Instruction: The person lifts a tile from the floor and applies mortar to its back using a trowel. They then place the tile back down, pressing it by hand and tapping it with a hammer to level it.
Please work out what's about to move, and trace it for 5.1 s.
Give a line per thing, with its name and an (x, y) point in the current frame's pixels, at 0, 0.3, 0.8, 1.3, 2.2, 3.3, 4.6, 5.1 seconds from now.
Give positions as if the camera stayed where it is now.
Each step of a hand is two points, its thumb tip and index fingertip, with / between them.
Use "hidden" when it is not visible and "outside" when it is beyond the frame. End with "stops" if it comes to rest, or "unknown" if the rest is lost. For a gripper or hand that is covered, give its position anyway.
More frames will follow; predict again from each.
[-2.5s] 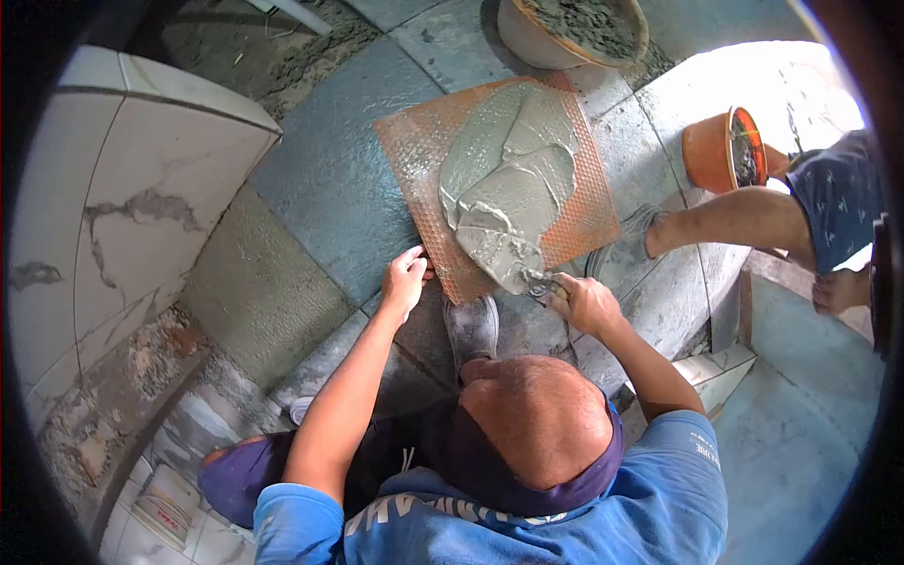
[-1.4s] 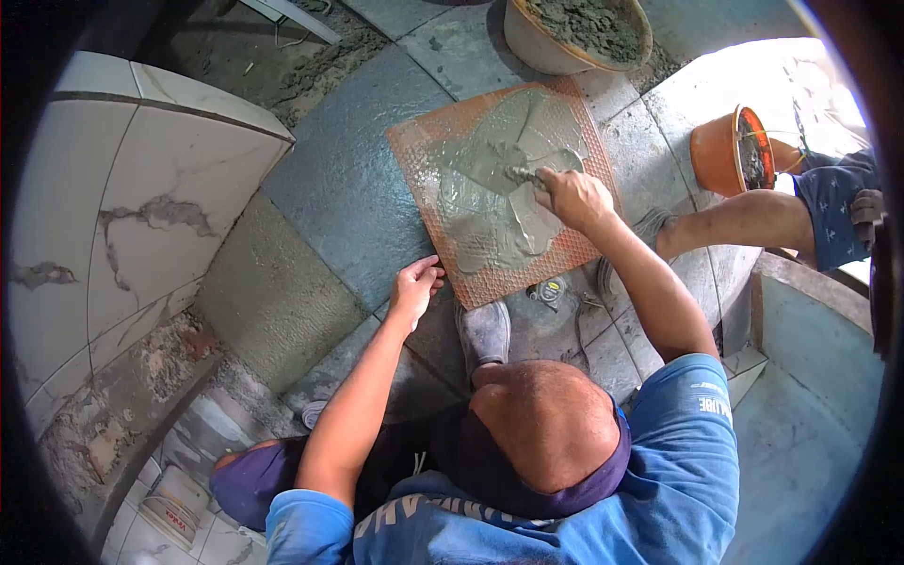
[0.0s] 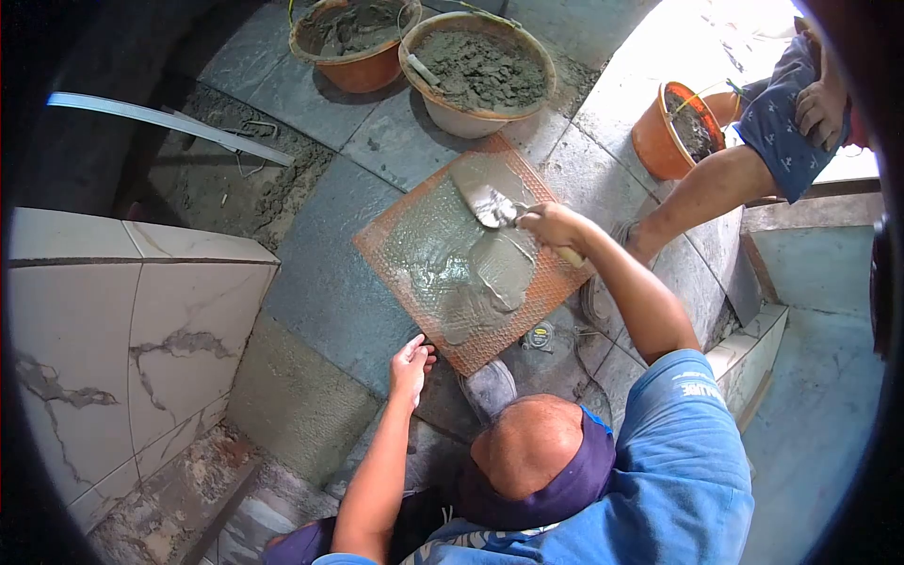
metal trowel with wooden handle: (497, 208) (461, 248) (431, 274) (495, 219) (511, 209) (500, 290) (504, 319) (519, 296)
right hand: (520, 221)/(526, 229) (482, 263)/(491, 265) (452, 304)/(459, 295) (512, 243)/(518, 241) (520, 227)/(529, 222) (531, 321)/(543, 311) (533, 316)/(525, 298) (560, 303)/(555, 282)

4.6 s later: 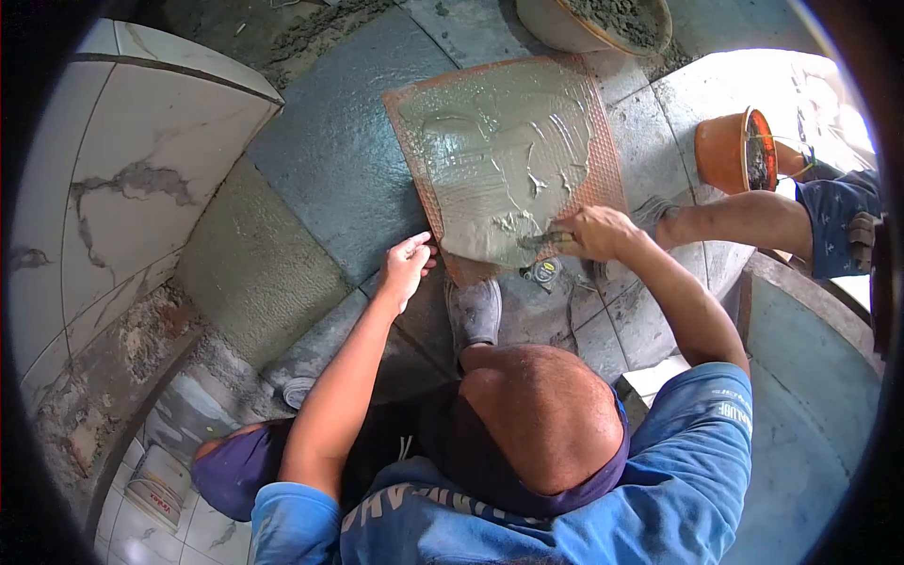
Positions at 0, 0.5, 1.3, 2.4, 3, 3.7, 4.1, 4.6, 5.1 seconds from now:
metal trowel with wooden handle: (525, 240) (547, 222) (601, 222) (603, 210) (587, 172) (545, 124) (481, 155) (476, 160) (528, 178)
right hand: (560, 250)/(554, 227) (589, 248)/(589, 224) (611, 256)/(619, 250) (605, 243)/(609, 240) (593, 206)/(596, 206) (552, 153)/(556, 156) (491, 178)/(504, 175) (498, 203)/(509, 196) (536, 222)/(546, 217)

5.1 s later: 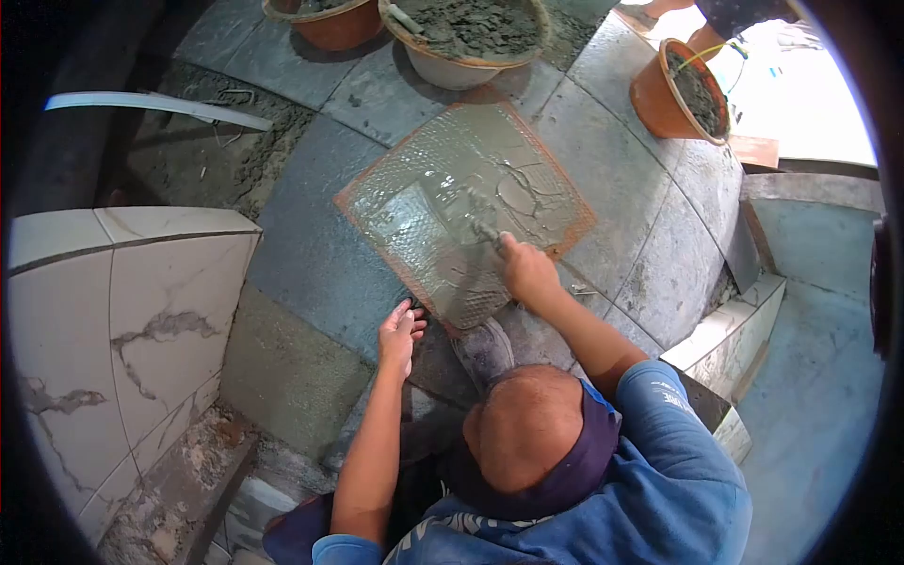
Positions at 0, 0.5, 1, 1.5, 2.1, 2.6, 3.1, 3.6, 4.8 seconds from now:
metal trowel with wooden handle: (477, 223) (560, 234) (571, 253) (503, 309) (524, 284) (564, 226) (545, 207) (512, 168) (601, 274)
right hand: (499, 258)/(508, 250) (567, 265)/(578, 264) (585, 283)/(588, 287) (530, 342)/(538, 332) (560, 315)/(569, 300) (578, 251)/(586, 249) (531, 231)/(536, 241) (513, 201)/(526, 203) (606, 305)/(612, 303)

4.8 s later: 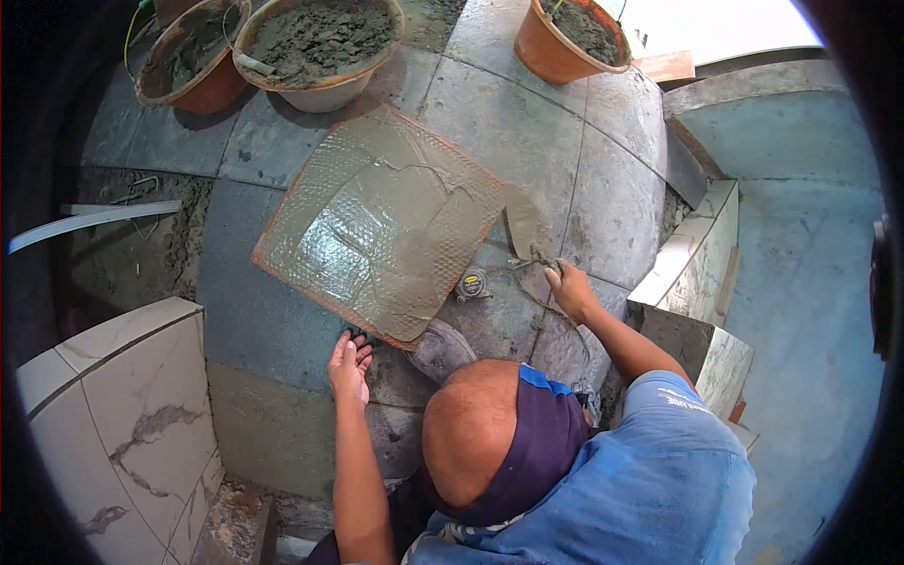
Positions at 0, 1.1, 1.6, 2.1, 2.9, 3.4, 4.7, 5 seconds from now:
metal trowel with wooden handle: (533, 242) (444, 301) (348, 266) (270, 225) (508, 121) (637, 47) (543, 21) outside
left hand: (350, 341)/(348, 332) (343, 344)/(342, 334) (329, 355)/(328, 344) (323, 359)/(323, 347) (321, 352)/(319, 341) (292, 360)/(290, 350) (287, 358)/(285, 349) (282, 369)/(279, 360)
right hand: (546, 271)/(554, 266) (485, 286)/(469, 270) (388, 252)/(381, 233) (295, 226)/(308, 203) (528, 153)/(540, 139) (639, 77)/(644, 72) (583, 33)/(592, 38) outside

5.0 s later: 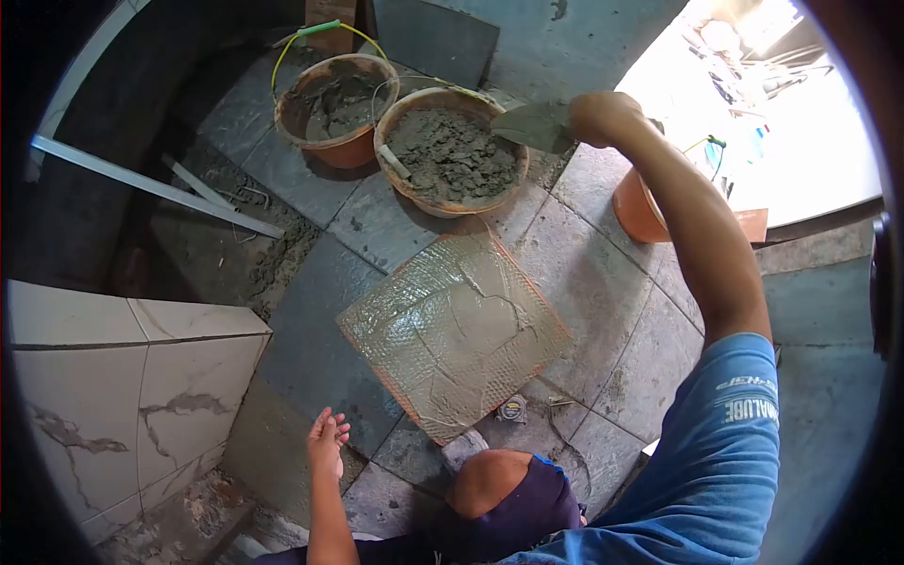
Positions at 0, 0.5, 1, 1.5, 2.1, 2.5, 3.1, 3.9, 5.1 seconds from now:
metal trowel with wooden handle: (548, 127) (548, 117) (466, 130) (467, 134) (466, 108) (494, 127) (474, 140) (518, 173) (330, 443)
left hand: (329, 418)/(328, 408) (323, 424)/(322, 415) (321, 424)/(320, 415) (314, 425)/(312, 417) (311, 428)/(310, 420) (307, 429)/(305, 420) (295, 432)/(295, 424) (256, 506)/(249, 495) (321, 526)/(317, 515)
right hand: (579, 135)/(585, 130) (575, 121)/(590, 117) (485, 134)/(500, 122) (494, 139)/(510, 134) (493, 121)/(509, 116) (524, 134)/(538, 128) (509, 148)/(520, 144) (526, 141)/(531, 140) (348, 439)/(349, 424)

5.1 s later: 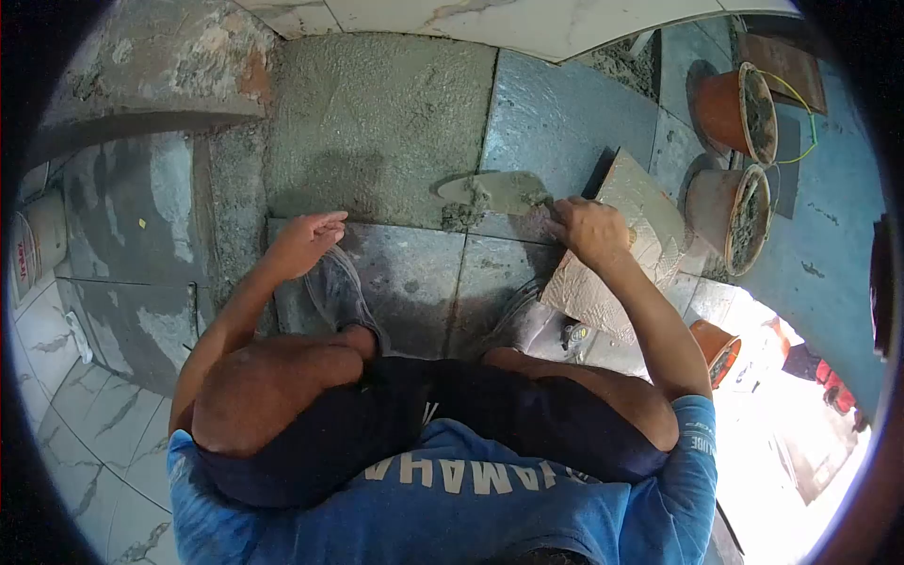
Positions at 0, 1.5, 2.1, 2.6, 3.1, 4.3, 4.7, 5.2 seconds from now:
metal trowel with wooden handle: (511, 194) (506, 258) (689, 239) (710, 295) (694, 384) (515, 216) (511, 179) (488, 172)
left hand: (338, 234)/(342, 215) (441, 233)/(442, 221) (430, 238)/(436, 219) (429, 226)/(431, 216) (732, 231)/(734, 218) (363, 263)/(364, 246) (364, 279)/(360, 255) (364, 278)/(359, 256)
right hand: (556, 223)/(563, 214) (528, 287)/(536, 282) (671, 294)/(667, 282) (685, 315)/(691, 315) (670, 379)/(673, 390) (553, 235)/(560, 215) (551, 186)/(561, 167) (530, 158)/(528, 139)

